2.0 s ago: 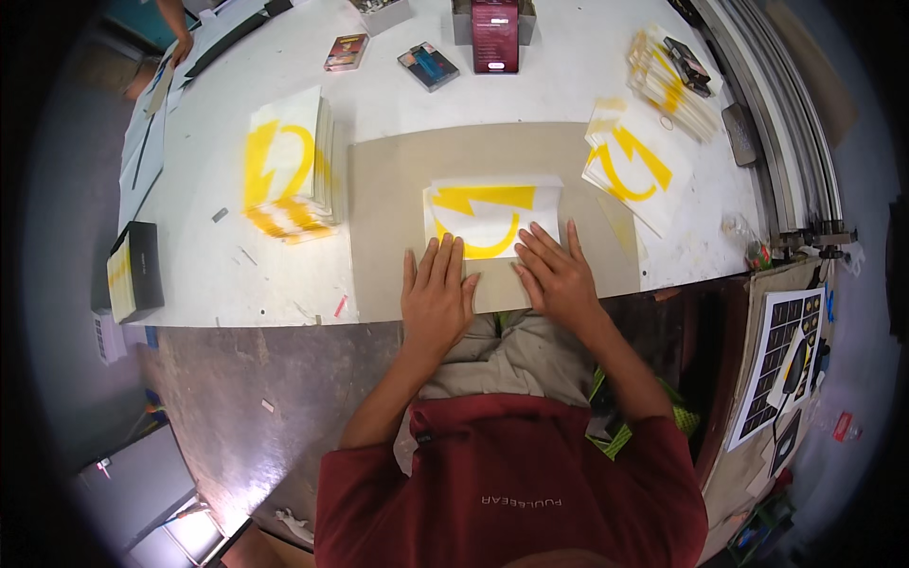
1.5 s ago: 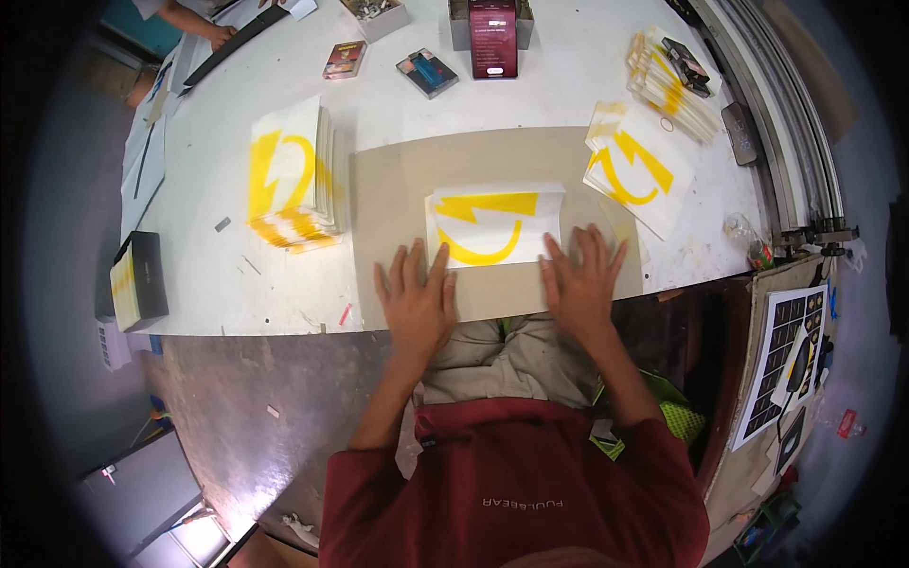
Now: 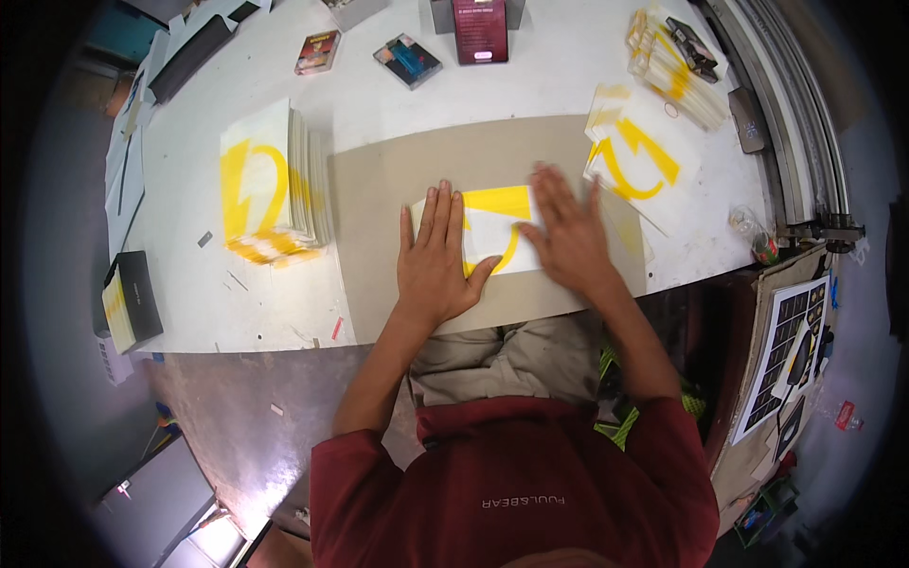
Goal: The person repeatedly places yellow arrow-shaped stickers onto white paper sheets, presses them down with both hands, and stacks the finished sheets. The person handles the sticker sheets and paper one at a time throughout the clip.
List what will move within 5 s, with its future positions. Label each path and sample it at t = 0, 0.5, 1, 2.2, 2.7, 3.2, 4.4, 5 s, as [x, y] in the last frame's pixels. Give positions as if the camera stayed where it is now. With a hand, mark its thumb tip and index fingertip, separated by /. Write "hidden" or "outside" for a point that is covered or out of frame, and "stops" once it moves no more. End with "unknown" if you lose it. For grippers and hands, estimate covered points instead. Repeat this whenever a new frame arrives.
translucent plastic folding tool: [631, 236] [620, 238] [509, 226] [522, 318] [563, 203] [570, 205] [573, 256] [536, 310]
left hand: [493, 258]/[455, 197] [495, 253]/[448, 203] [497, 250]/[450, 202] [489, 248]/[497, 201] [486, 260]/[477, 215] [507, 259]/[514, 220] [510, 292]/[529, 219] [497, 272]/[523, 218]
right hand: [519, 225]/[539, 177] [627, 253]/[645, 251] [516, 231]/[515, 214] [550, 313]/[541, 308] [581, 207]/[589, 187] [586, 220]/[607, 204] [600, 260]/[596, 245] [544, 324]/[550, 305]

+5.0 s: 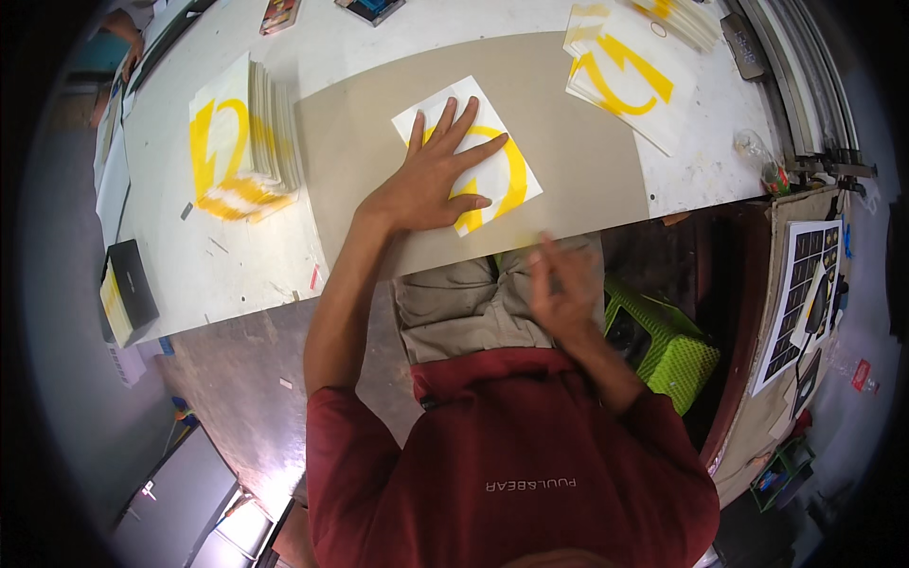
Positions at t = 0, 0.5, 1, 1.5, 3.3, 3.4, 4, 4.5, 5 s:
white paper sleeve with yellow logo: [467, 156] [471, 166] [383, 155] [224, 118] [220, 125] stops
white paper sleeve with yellow logo: [628, 82] [628, 82] [628, 82] [625, 88] [488, 215] [492, 214] [489, 186] [474, 180] [464, 124]
translucent plastic folding tool: [527, 239] [590, 162] stops
left hand: [482, 202]/[505, 142] [503, 246]/[492, 237] [364, 191]/[322, 154] [197, 137]/[186, 123] [398, 200]/[429, 197] [399, 202]/[426, 198] [404, 181]/[384, 162] [422, 157]/[440, 159] [436, 152]/[417, 106]
right hand: [538, 256]/[543, 234] [562, 202]/[567, 193] [560, 166]/[570, 132] [650, 122]/[648, 110] [569, 195]/[577, 190] [572, 197]/[581, 190] [550, 146]/[522, 161] [533, 127]/[508, 140] [518, 148]/[518, 134]

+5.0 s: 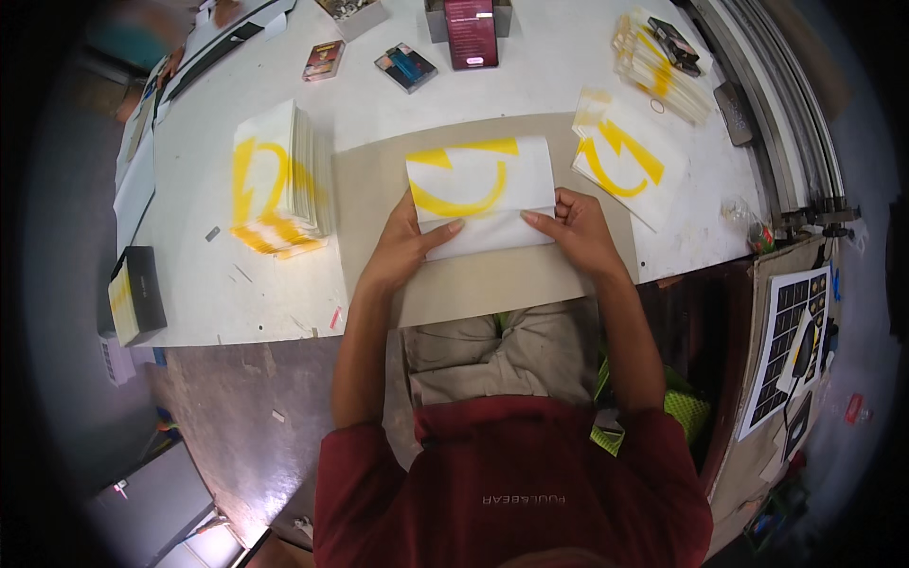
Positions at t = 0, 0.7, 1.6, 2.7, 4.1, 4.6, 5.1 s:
white paper sleeve with yellow logo: [480, 195] [477, 206] [477, 211] [481, 215] [483, 211] [477, 216] [479, 231]
left hand: [455, 218]/[440, 174] [477, 263]/[489, 242] [465, 298]/[439, 251] [489, 264]/[494, 234] [457, 279]/[447, 168] [470, 262]/[474, 240] [481, 290]/[478, 261]
right hand: [526, 218]/[526, 205] [541, 246]/[548, 228] [494, 292]/[496, 258] [542, 185]/[550, 155] [535, 238]/[537, 170] [526, 257]/[518, 243] [520, 277]/[515, 263]

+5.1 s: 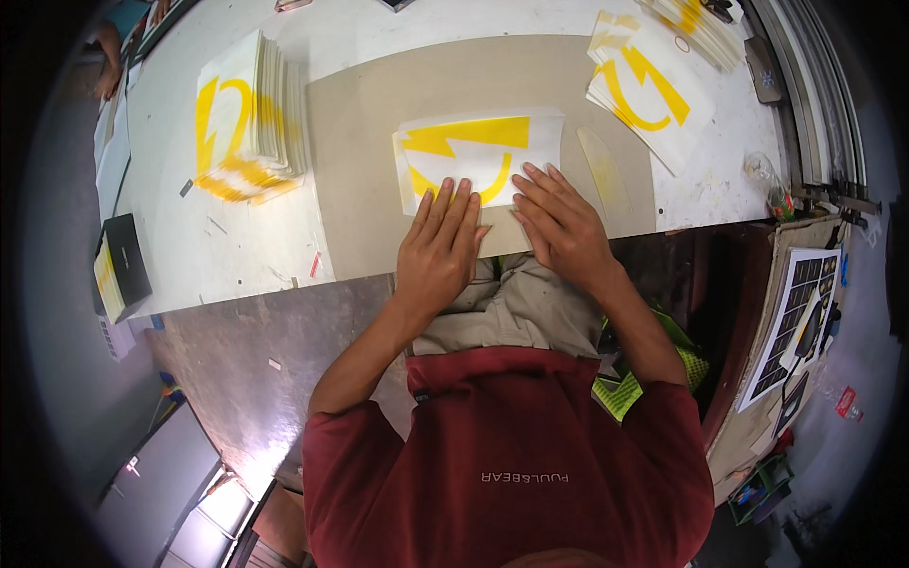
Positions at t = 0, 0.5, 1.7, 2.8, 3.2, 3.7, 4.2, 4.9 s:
translucent plastic folding tool: [601, 168] [601, 168] hidden hidden [588, 192] [529, 114] [512, 136] [511, 253]
left hand: [479, 229]/[475, 197] [478, 229]/[476, 197] [527, 232]/[510, 183] [496, 190]/[445, 125] [503, 188]/[436, 134] [507, 186]/[447, 133] [460, 100]/[480, 95] [464, 177]/[473, 135]
right hand: [524, 215]/[518, 199] [525, 216]/[520, 201] [532, 194]/[545, 149] [539, 149]/[566, 105] [580, 198]/[597, 189] [539, 128]/[537, 107] [526, 146]/[522, 134] [541, 274]/[536, 267]

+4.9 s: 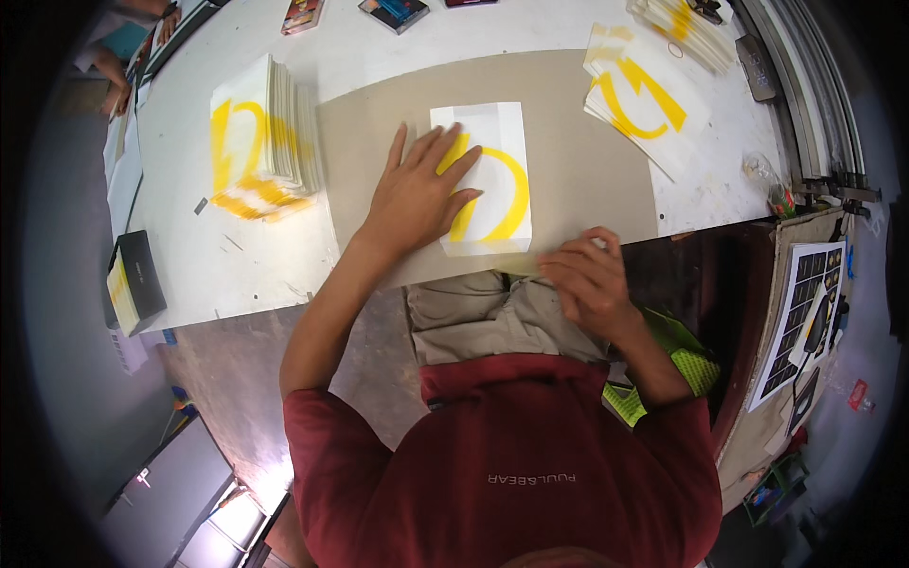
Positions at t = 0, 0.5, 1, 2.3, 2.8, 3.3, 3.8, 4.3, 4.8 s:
white paper sleeve with yellow logo: [481, 179] [484, 175] [482, 168] [472, 168] [470, 168] [446, 194] [238, 126] stops
white paper sleeve with yellow logo: [645, 105] [645, 105] [645, 105] [645, 105] [645, 105] [645, 105] [630, 119] [458, 209] [463, 242]
translucent plastic folding tool: [518, 264] [508, 260] [487, 234] [520, 257] [594, 187] [597, 193] stops
left hand: [470, 193]/[477, 152] [523, 206]/[529, 152] [510, 191]/[517, 133] [482, 227]/[487, 154] [498, 236]/[490, 216] [402, 224]/[368, 184] [197, 145]/[181, 142] [429, 214]/[449, 206] [435, 243]/[457, 231]
right hand: [547, 283]/[541, 276] [540, 282]/[532, 275] [516, 234]/[508, 221] [527, 267]/[533, 249] [584, 210]/[596, 193] [559, 196]/[571, 164] [670, 149]/[669, 136] [531, 241]/[532, 207] [532, 222]/[529, 197]

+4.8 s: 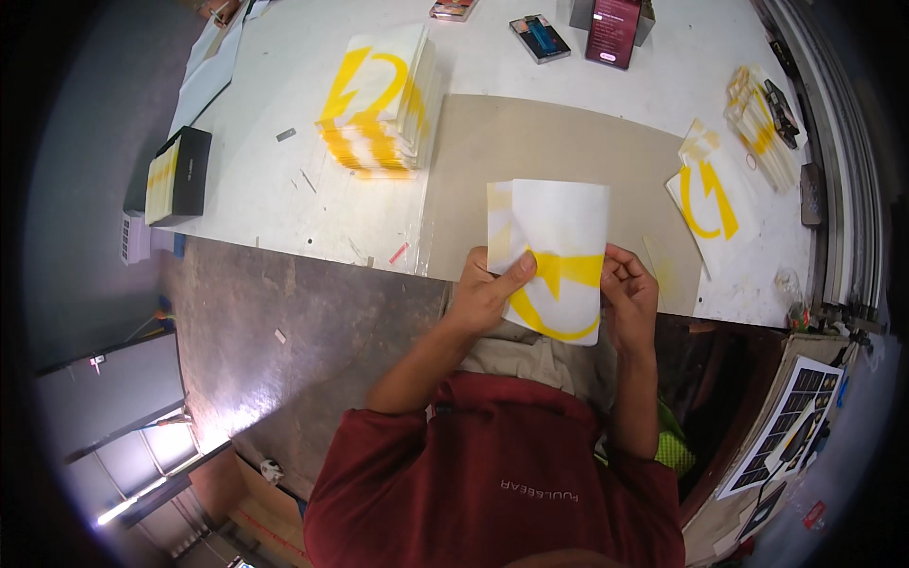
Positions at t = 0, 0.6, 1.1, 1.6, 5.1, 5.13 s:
white paper sleeve with yellow logo: [548, 261] [581, 262] [569, 251] [566, 246] [588, 236] [590, 236]
left hand: [526, 253]/[543, 251] [516, 249]/[529, 251] [518, 239]/[516, 226] [528, 242]/[536, 223] [516, 248]/[507, 223] [517, 249]/[508, 225]
right hand: [599, 268]/[602, 246] [654, 297]/[653, 288] [632, 262]/[634, 257] [635, 255]/[632, 239] [636, 271]/[651, 256] [636, 272]/[649, 259]

